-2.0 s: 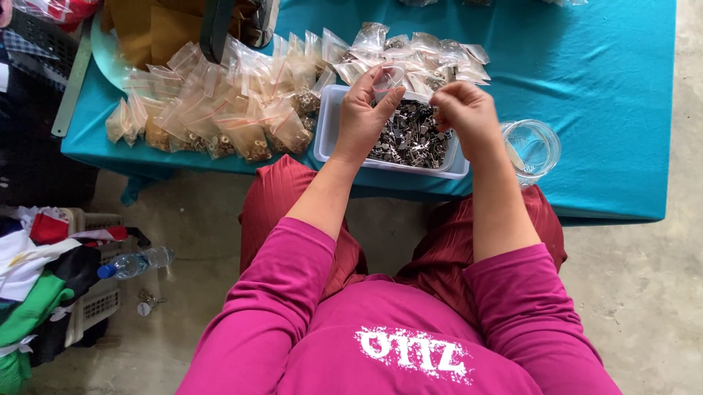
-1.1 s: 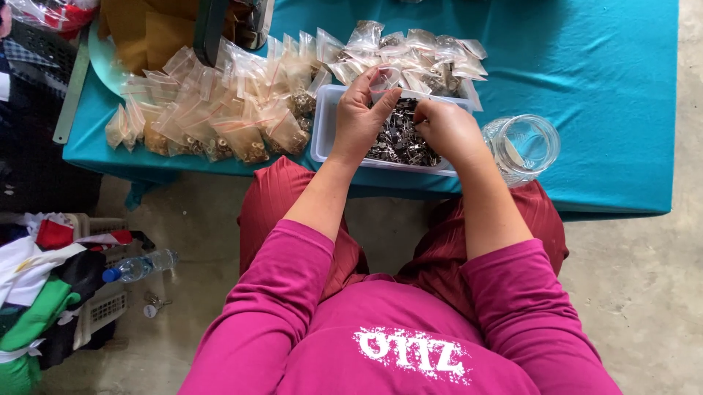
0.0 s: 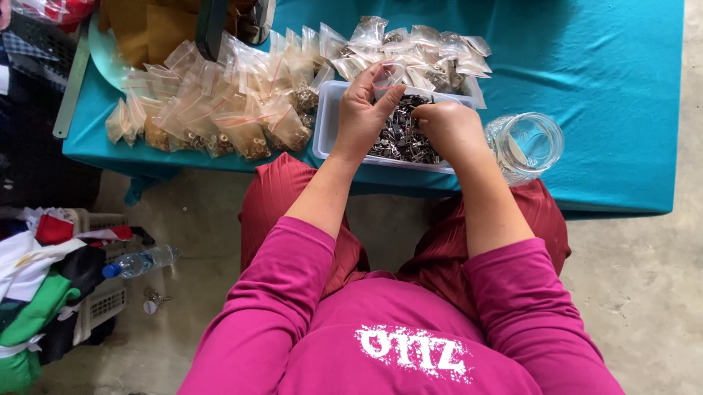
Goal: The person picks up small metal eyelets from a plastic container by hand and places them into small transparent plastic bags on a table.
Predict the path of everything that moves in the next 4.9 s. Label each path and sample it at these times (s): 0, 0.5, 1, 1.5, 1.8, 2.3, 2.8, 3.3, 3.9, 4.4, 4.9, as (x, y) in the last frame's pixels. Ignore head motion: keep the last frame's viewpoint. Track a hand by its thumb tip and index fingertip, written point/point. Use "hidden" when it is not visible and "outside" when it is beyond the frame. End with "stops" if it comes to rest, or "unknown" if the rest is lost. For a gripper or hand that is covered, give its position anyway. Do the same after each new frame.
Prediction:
handful of small metal pieces: hidden (450, 99) (437, 100) (424, 102) (462, 97) (456, 101) (450, 104) hidden hidden (450, 107) hidden
right hand: (425, 123)/(413, 116) (468, 75)/(455, 77) (417, 129)/(406, 119) (429, 96)/(428, 95) (473, 72)/(467, 71) (415, 123)/(410, 120) (449, 83)/(448, 85) (419, 110)/(413, 108) (416, 122)/(413, 122) (459, 90)/(452, 90) (436, 130)/(425, 130)

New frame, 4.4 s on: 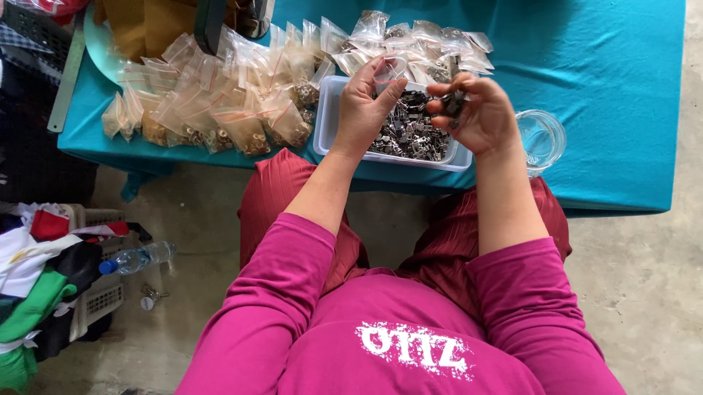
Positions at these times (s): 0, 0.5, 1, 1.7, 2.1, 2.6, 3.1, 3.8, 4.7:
small clear zip bag: (390, 71) (392, 72) (392, 72) (392, 72) (393, 73) (393, 74) (394, 73) (413, 87) (416, 102)
handful of small metal pieces: (454, 102) hidden hidden hidden hidden hidden hidden (470, 111) (459, 108)
left hand: (404, 82)/(393, 56) (407, 83)/(396, 57) (406, 82)/(395, 56) (406, 83)/(395, 57) (407, 83)/(397, 58) (408, 84)/(396, 57) (408, 84)/(398, 58) (420, 103)/(410, 76) (426, 118)/(421, 86)
right hand: (463, 85)/(456, 85) (438, 126)/(427, 126) (421, 115)/(417, 117) (436, 105)/(433, 108) (432, 135)/(425, 137) (430, 134)/(423, 126) (436, 136)/(431, 134) (457, 82)/(462, 78) (466, 77)/(452, 82)

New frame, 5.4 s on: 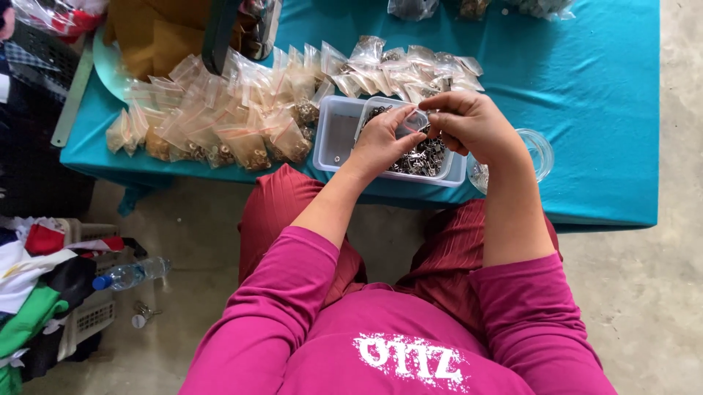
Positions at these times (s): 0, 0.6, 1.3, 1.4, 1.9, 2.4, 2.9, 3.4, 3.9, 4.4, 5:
small clear zip bag: (413, 123) (411, 121) (395, 101) (395, 102) (405, 118) (411, 124) (410, 124) (408, 125) (409, 126) (411, 124) (404, 122)
handful of small metal pieces: (459, 116) (465, 108) (424, 132) (423, 134) (445, 127) (443, 126) (442, 124) (444, 114) (446, 115) (444, 111) (442, 116)
left hand: (423, 136)/(418, 108) (423, 135)/(418, 109) (410, 107)/(400, 85) (408, 107)/(399, 86) (421, 127)/(410, 104) (422, 139)/(417, 110) (420, 139)/(415, 108) (424, 137)/(416, 108) (420, 139)/(414, 108) stops
right hand: (432, 119)/(425, 106) (465, 84)/(455, 84) (434, 119)/(420, 114) (432, 118)/(417, 114) (446, 102)/(441, 91) (428, 112)/(431, 101) (442, 114)/(440, 93) (438, 118)/(437, 94) (448, 105)/(440, 89) (431, 105)/(431, 100) (443, 105)/(441, 92)

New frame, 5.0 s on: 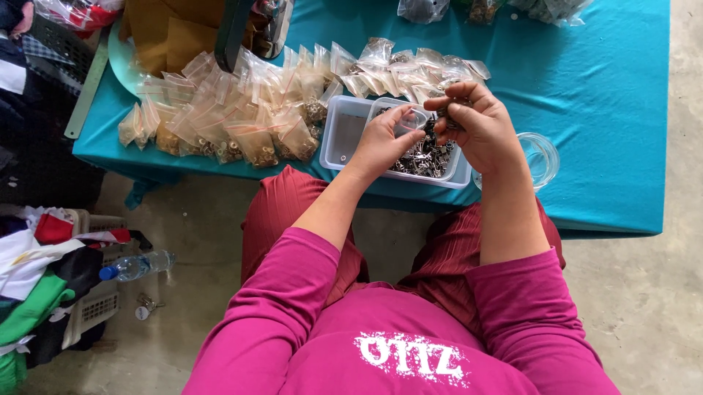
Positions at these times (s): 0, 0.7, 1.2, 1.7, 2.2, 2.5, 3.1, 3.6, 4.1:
handful of small metal pieces: (448, 116) (430, 115) (455, 115) (457, 113) (453, 116) (446, 112) (456, 104) hidden hidden
right hand: (449, 106)/(448, 93) (430, 110)/(429, 101) (461, 101)/(463, 88) (467, 91)/(456, 90) (450, 108)/(449, 97) (443, 108)/(447, 99) (437, 104)/(446, 80) (413, 118)/(416, 101) (449, 107)/(439, 79)

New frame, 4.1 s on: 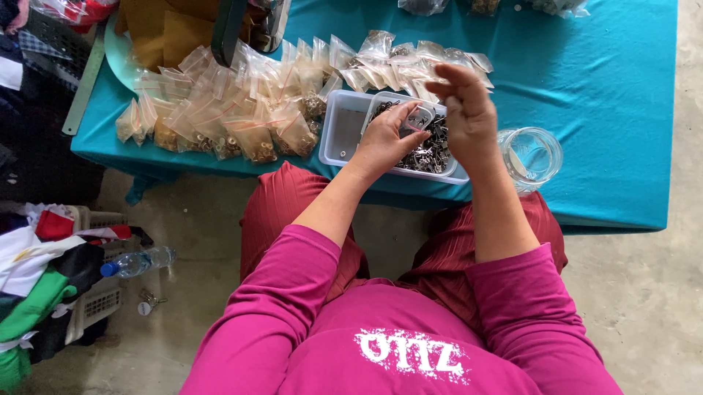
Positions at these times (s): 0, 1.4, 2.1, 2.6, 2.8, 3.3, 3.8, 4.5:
small clear zip bag: (416, 120) (439, 113) (438, 113) (434, 126) (446, 116) (514, 84) (504, 103) (515, 111)
left hand: (429, 133)/(421, 101) (420, 116)/(429, 100) (440, 136)/(439, 104) (443, 143)/(448, 122) (440, 136)/(438, 106) (424, 119)/(421, 91) (423, 129)/(422, 102) (424, 139)/(425, 114)
right hand: (452, 100)/(442, 71) (466, 87)/(461, 90) (462, 100)/(469, 96) (452, 119)/(451, 108) (469, 111)/(470, 103) (536, 81)/(530, 75) (531, 104)/(525, 93) (521, 161)/(523, 145)

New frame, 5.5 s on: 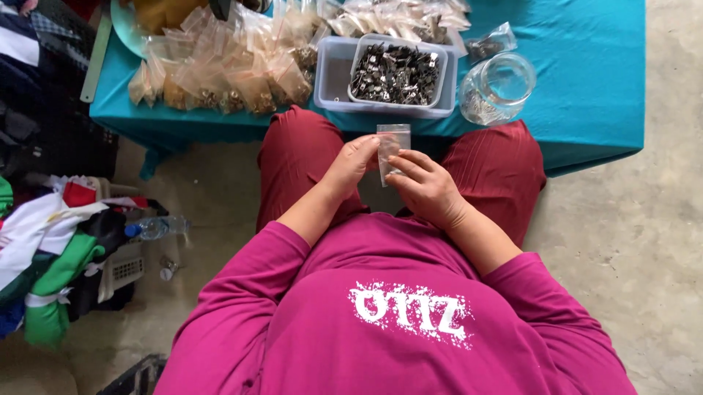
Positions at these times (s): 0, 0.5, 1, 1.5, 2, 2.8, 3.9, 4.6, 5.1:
small clear zip bag: (393, 151) (388, 166) (391, 180) (398, 147) (399, 150) (399, 162) (398, 75) (403, 78) (396, 87)
left hand: (382, 138)/(392, 134) (387, 150)/(389, 150) (392, 166)/(395, 167) (403, 171)/(402, 165) (406, 169)/(404, 175) (411, 180)/(403, 185) (396, 80)/(399, 57) (412, 91)/(410, 56) (410, 98)/(409, 58)
right hand: (394, 179)/(386, 177) (421, 151)/(423, 136) (404, 165)/(402, 160) (405, 163)/(411, 165) (403, 175)/(409, 173) (413, 182)/(412, 177) (406, 90)/(411, 95) (399, 83)/(397, 90) (400, 81)/(395, 81)

